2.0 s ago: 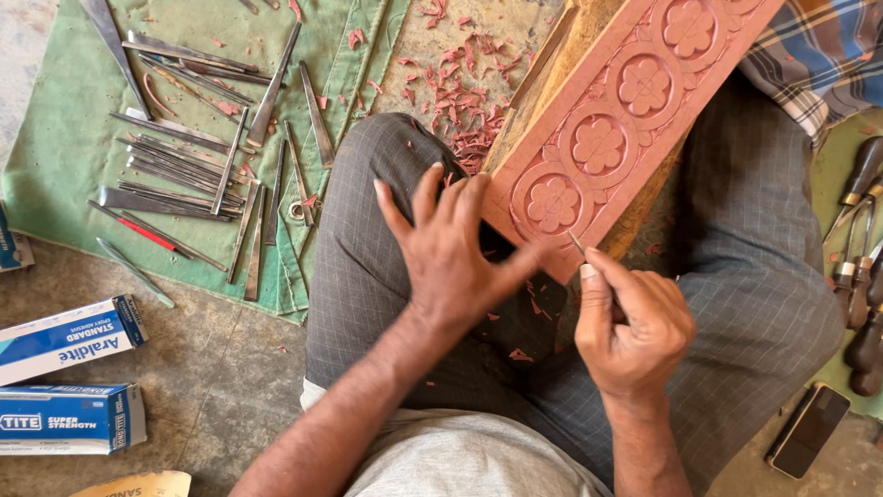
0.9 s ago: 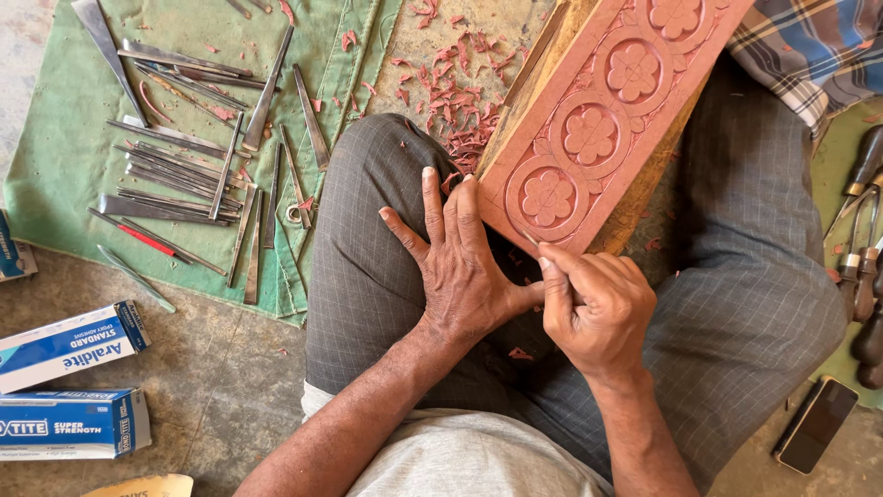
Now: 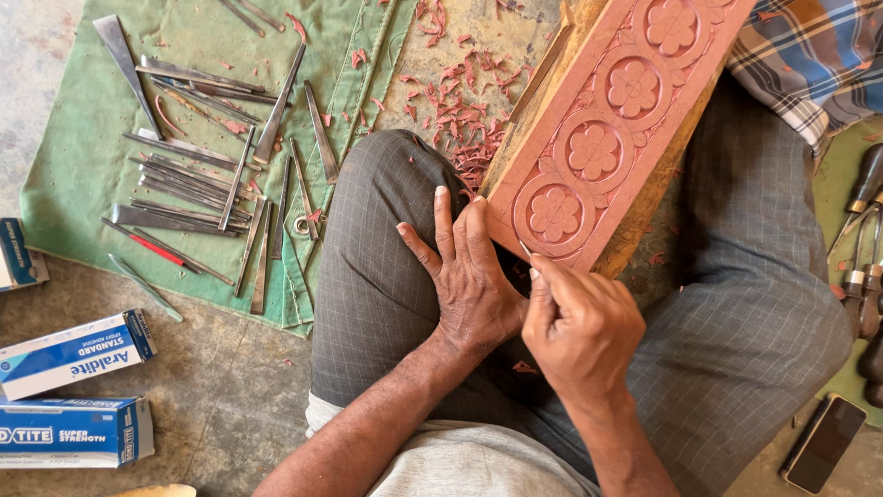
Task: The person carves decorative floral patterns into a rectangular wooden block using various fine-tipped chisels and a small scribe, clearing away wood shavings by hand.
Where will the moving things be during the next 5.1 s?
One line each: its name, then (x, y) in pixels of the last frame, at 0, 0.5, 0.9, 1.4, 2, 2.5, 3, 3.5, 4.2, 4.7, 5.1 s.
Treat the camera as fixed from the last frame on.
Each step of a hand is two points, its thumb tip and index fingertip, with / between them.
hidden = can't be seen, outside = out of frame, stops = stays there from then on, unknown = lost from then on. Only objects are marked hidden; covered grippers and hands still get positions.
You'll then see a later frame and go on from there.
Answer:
pink carved wooden block: (632, 88) (621, 75) (620, 74) (619, 72) (619, 75) (615, 72) (614, 83) (600, 69) (619, 83) stops
thin pointed metal chisel: (530, 254) (517, 230) (547, 250) (537, 241) (539, 244) (551, 228) (547, 253) (601, 236) (558, 259) (573, 252) (580, 245)
left hand: (540, 262)/(471, 202) (517, 240)/(470, 200) (488, 251)/(482, 212) (583, 118)/(564, 33) (573, 113)/(562, 41) (572, 108)/(557, 34) (589, 88)/(564, 7) (569, 73)/(537, 0) (568, 22)/outside (605, 52)/(580, 12) (602, 59)/(582, 12)
right hand: (538, 268)/(538, 257) (520, 243)/(522, 227) (559, 272)/(561, 259) (547, 257)/(548, 250) (550, 263)/(549, 249) (556, 241)/(563, 218) (559, 276)/(560, 259) (597, 245)/(612, 219) (568, 286)/(567, 265) (580, 274)/(579, 254) (580, 264)/(585, 248)

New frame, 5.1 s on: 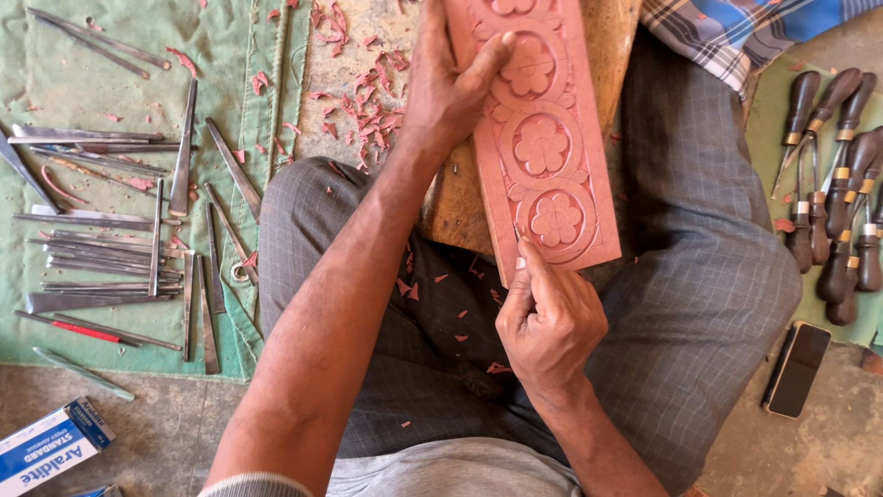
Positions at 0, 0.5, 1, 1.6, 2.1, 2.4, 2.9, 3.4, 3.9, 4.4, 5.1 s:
thin pointed metal chisel: (520, 237) (522, 238) (521, 240) (520, 235) (518, 234) (520, 236) (514, 227) (529, 246) (530, 245) (549, 234) (564, 235)
left hand: (505, 41)/outside (499, 36)/outside (500, 41)/outside (499, 37)/outside (498, 38)/outside (501, 38)/outside (502, 39)/outside (499, 39)/outside (496, 37)/outside (501, 36)/outside (489, 186)/(493, 189)
right hand: (524, 257)/(525, 240) (528, 259)/(528, 239) (530, 270)/(529, 249) (534, 261)/(528, 240) (530, 260)/(527, 240) (529, 261)/(527, 243) (524, 253)/(524, 234) (540, 273)/(538, 254) (538, 267)/(537, 250) (552, 243)/(557, 219) (569, 251)/(571, 231)

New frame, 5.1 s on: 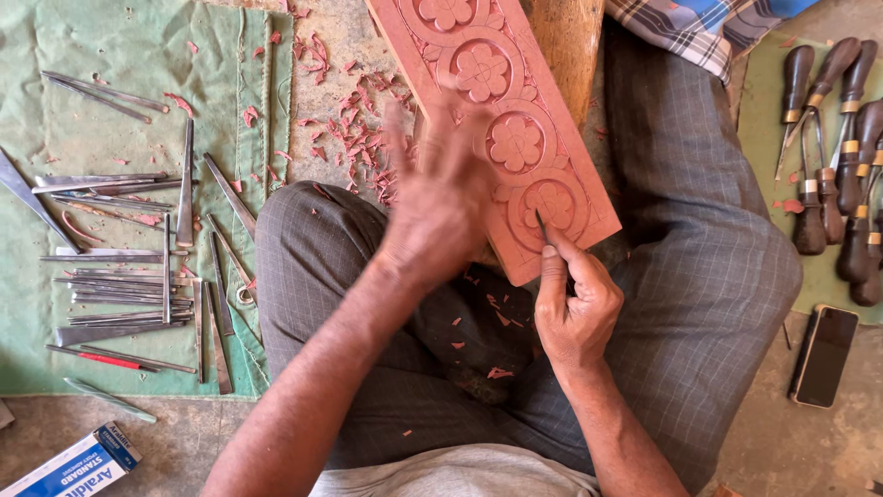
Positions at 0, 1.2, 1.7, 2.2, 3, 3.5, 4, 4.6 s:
pink carved wooden block: (480, 72) (488, 114) (475, 121) (516, 161) (482, 178) stops
thin pointed metal chisel: (544, 232) (770, 323) hidden hidden hidden hidden hidden hidden
narrow flat metal chisel: hidden (751, 323) hidden hidden (405, 175) stops
left hand: (468, 191)/(472, 194) (497, 132)/(493, 111) (459, 138)/(436, 73) (413, 312)/(278, 188) (384, 310)/(280, 174) (382, 312)/(284, 175) stops
right hand: (549, 247)/(550, 228) (767, 330)/(777, 331) (750, 317)/(749, 316) (513, 181)/(505, 166) (453, 177)/(413, 164) (447, 169)/(414, 165) (442, 171)/(406, 175) (446, 168)/(409, 167)

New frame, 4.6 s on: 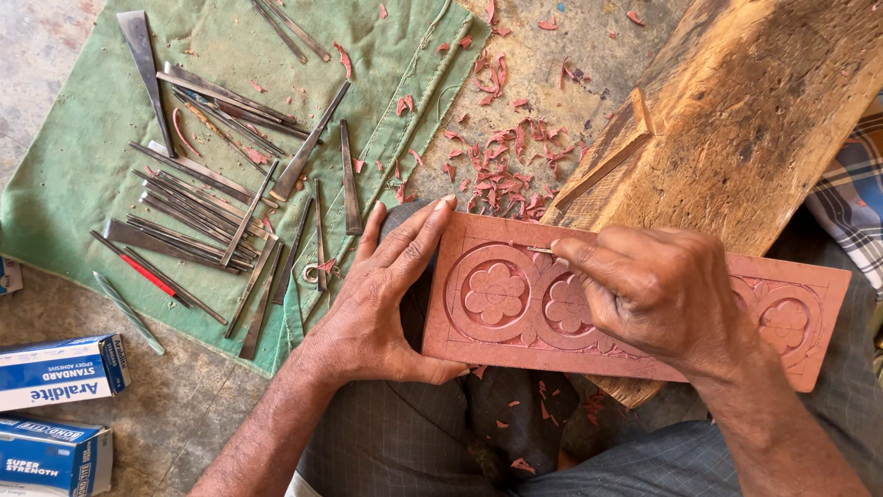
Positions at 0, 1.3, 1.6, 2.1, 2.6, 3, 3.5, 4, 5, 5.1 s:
pink carved wooden block: (637, 304) (646, 315) (649, 320) (660, 333) (638, 294) (614, 242) (592, 336) (606, 385) (462, 325) (461, 325)
thin pointed metal chisel: hidden hidden hidden hidden outside outside hidden hidden (638, 392) (636, 392)
narrow flat metal chisel: (545, 251) (573, 326) (607, 358) (721, 460) outside outside hidden hidden hidden hidden
left hand: (462, 376)/(444, 202) (473, 369)/(451, 197) (470, 372)/(447, 202) (551, 345)/(626, 174) (678, 288)/(673, 220) (611, 245)/(598, 234) (584, 367)/(563, 306) outside/(643, 398) (614, 444)/(581, 272) (616, 447)/(579, 270)
right hand: (594, 267)/(560, 249) (583, 332)/(583, 318) (604, 365)/(615, 344) outside outside outside outside outside (653, 424)/(662, 414) (649, 422)/(657, 413)

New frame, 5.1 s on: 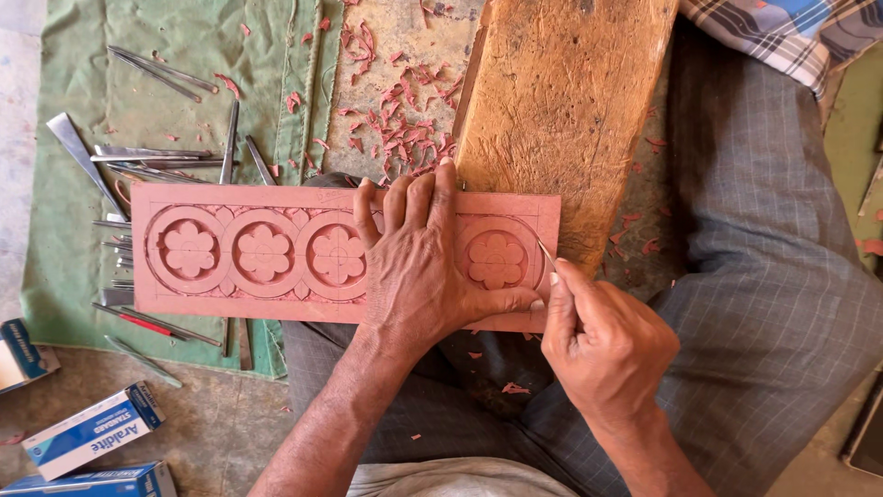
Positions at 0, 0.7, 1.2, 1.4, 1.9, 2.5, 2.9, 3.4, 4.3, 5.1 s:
pink carved wooden block: (344, 257) (330, 256) (329, 251) (319, 253) stops
thin pointed metal chisel: (549, 254) (538, 240) (584, 199) (560, 236) (530, 227) (527, 214) (525, 206) (518, 209) (519, 201) (524, 202)
left hand: (538, 309)/(439, 165) (533, 303)/(439, 168) (539, 294)/(438, 169) (524, 231)/(435, 180) (456, 215)/(428, 161) (510, 241)/(430, 167) (450, 201)/(430, 159) (450, 211)/(429, 158) (451, 216)/(420, 151) (446, 211)/(419, 152)
right hand: (557, 275)/(562, 263) (547, 255)/(550, 243) (585, 230)/(585, 216) (571, 251)/(573, 236) (539, 237)/(542, 231) (562, 221)/(534, 211) (546, 225)/(531, 211) (551, 213)/(527, 213) (537, 204)/(547, 207) (545, 199)/(535, 201)

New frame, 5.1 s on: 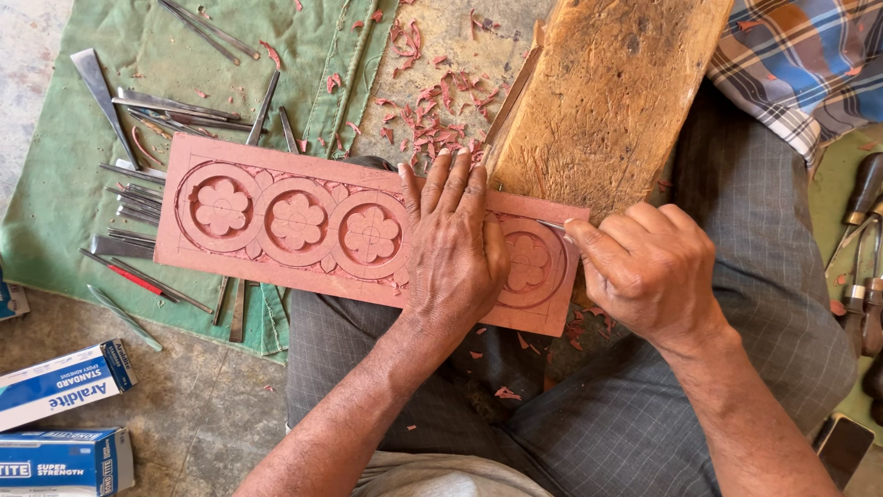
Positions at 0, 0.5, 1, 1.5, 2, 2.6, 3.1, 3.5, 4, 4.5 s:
pink carved wooden block: (371, 235) (374, 234) (414, 239) (548, 281) (554, 265) (552, 265) (554, 268) (549, 285) stops
thin pointed metal chisel: (557, 228) (594, 227) (659, 258) (622, 275) (521, 163) (541, 156) (514, 159) outside (626, 171) (635, 179)
left hand: (486, 221)/(474, 163) (492, 220)/(475, 157) (511, 206)/(424, 180) (477, 93)/(440, 55) (487, 63)/(510, 70) stops
right hand: (581, 228)/(573, 228) (596, 238)/(601, 226) (655, 270)/(667, 249) (619, 273)/(634, 257) (530, 184)/(531, 168) (537, 177)/(545, 141) (521, 174)/(528, 156) (550, 65)/(538, 64) (630, 179)/(615, 161) (630, 173)/(621, 167)

